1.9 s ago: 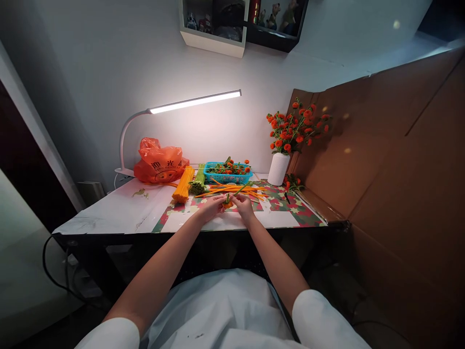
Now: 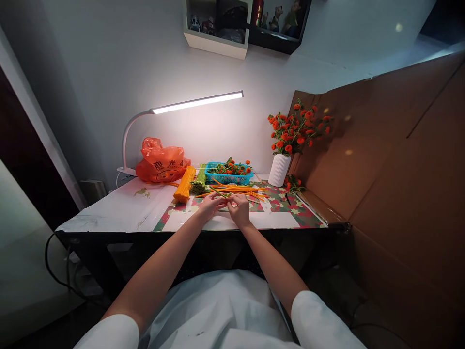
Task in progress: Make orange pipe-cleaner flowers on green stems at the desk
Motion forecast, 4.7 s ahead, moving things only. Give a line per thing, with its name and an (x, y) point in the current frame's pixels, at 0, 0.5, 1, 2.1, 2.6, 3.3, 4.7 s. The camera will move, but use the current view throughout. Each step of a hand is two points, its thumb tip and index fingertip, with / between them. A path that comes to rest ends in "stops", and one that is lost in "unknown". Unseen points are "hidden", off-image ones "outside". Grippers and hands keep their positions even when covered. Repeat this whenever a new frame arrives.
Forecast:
left hand: (228, 199)/(224, 196) (227, 194)/(223, 193) (231, 197)/(222, 197) (228, 196)/(223, 195) (225, 198)/(225, 198) (215, 186)/(219, 192) (224, 194)/(223, 194)
right hand: (229, 200)/(224, 201) (230, 200)/(228, 198) (231, 195)/(239, 201) (230, 200)/(224, 199) (227, 202)/(224, 202) (233, 199)/(230, 200) (227, 194)/(227, 195)

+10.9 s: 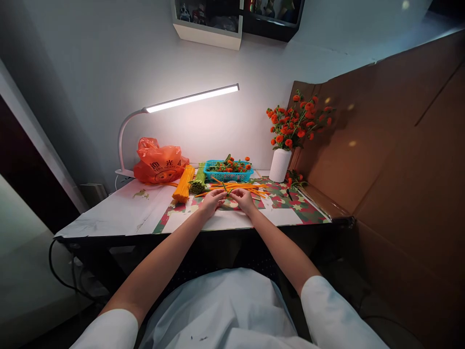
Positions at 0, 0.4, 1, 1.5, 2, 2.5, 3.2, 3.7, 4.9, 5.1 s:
right hand: (229, 194)/(231, 194) (229, 193)/(231, 194) (233, 191)/(231, 191) (229, 201)/(231, 202) (227, 202)/(230, 204) (228, 197)/(223, 197) (230, 198)/(227, 199) (232, 198)/(233, 200) (229, 196)/(226, 196) (229, 196)/(227, 197)

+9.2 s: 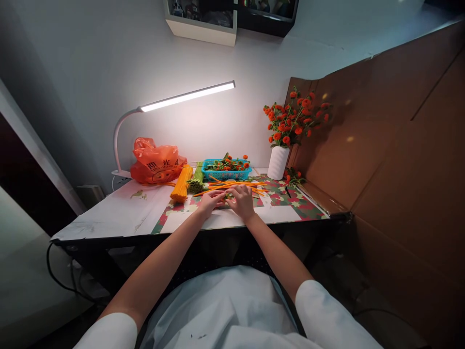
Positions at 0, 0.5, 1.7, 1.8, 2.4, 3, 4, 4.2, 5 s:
left hand: (228, 194)/(226, 193) (228, 194)/(226, 194) (229, 191)/(231, 194) (232, 196)/(234, 197) (235, 201)/(233, 201) (230, 194)/(231, 200) (236, 205)/(234, 203) (238, 205)/(234, 203) (234, 204)/(231, 199)
right hand: (227, 199)/(225, 192) (225, 198)/(226, 199) (234, 196)/(235, 200) (235, 196)/(235, 201) (234, 201)/(237, 200) (232, 202)/(231, 203) (232, 201)/(237, 202) (233, 202)/(237, 202) (232, 199)/(235, 198)

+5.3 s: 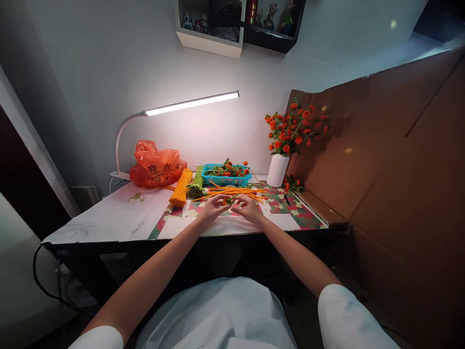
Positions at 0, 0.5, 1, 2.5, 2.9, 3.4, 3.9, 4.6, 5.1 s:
right hand: (230, 208)/(231, 200) (231, 205)/(229, 200) (231, 205)/(231, 205) (230, 204)/(234, 211) (231, 201)/(231, 208) (230, 204)/(229, 206) (231, 206)/(234, 213) (228, 206)/(229, 210) (229, 208)/(224, 208)

